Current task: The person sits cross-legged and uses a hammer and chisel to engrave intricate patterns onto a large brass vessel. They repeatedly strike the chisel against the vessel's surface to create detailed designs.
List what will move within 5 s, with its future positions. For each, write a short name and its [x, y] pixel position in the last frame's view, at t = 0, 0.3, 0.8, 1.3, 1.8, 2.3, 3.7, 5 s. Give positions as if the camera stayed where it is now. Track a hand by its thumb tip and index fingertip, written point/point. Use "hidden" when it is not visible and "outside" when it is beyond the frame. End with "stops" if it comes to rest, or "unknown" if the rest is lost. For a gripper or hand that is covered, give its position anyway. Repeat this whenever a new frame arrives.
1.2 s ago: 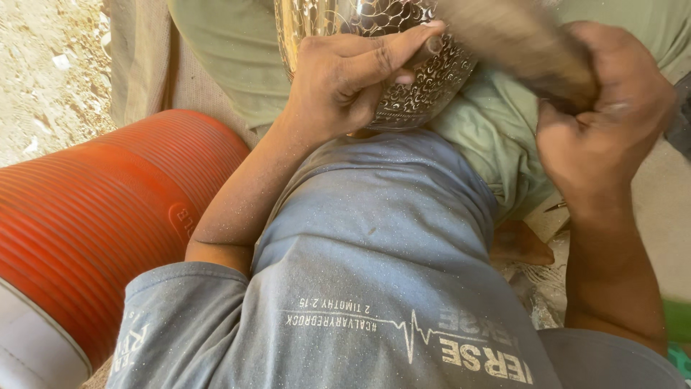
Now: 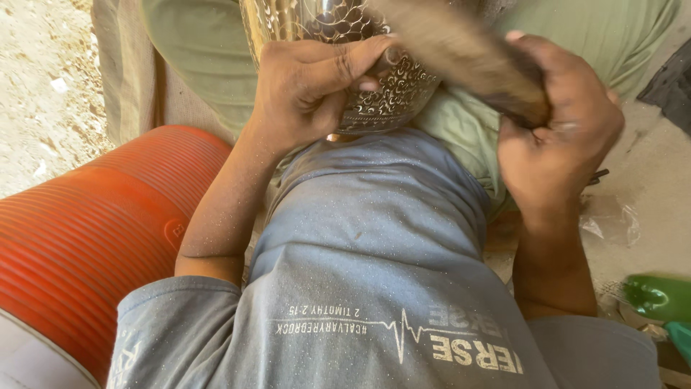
wooden mallet stick: [466, 58] [583, 43] [465, 44] [572, 65] [459, 29] [420, 49] [500, 28] [429, 26]
small metal chisel: [391, 56] [390, 56] [397, 54] [403, 49] [329, 66] hidden [325, 71] [335, 61]
engraved brass vessel: [351, 38] [360, 30] [332, 30] [329, 42] [305, 53] [306, 46] [274, 24] [295, 35]
left hand: [348, 75]/[391, 39] [348, 71]/[392, 34] [349, 70]/[393, 34] [353, 71]/[395, 31] [327, 88]/[315, 51] [338, 92]/[325, 72] [310, 97]/[298, 59] [327, 83]/[314, 54]
right hand: [507, 90]/[532, 50] [498, 79]/[537, 45] [523, 86]/[524, 72] [481, 83]/[512, 61] [495, 48]/[486, 23] [505, 55]/[466, 23] [453, 67]/[428, 24] [535, 72]/[522, 21]

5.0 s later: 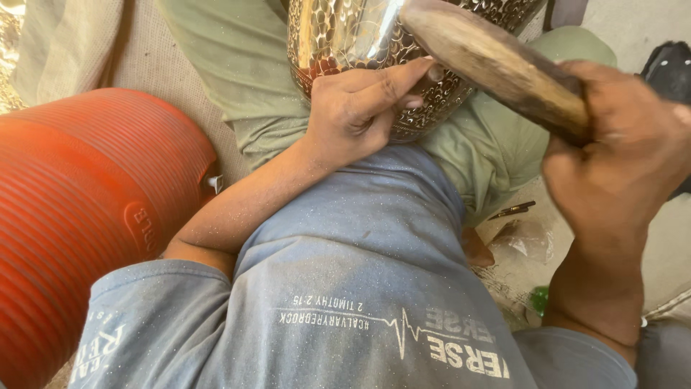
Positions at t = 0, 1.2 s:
wooden mallet stick: [499, 67] [597, 116]
small metal chisel: [434, 73] [434, 99]
engraved brass vessel: [405, 41] [401, 60]
left hand: [405, 89]/[432, 63] [397, 106]/[439, 86]
right hand: [568, 122]/[584, 84] [514, 123]/[561, 102]

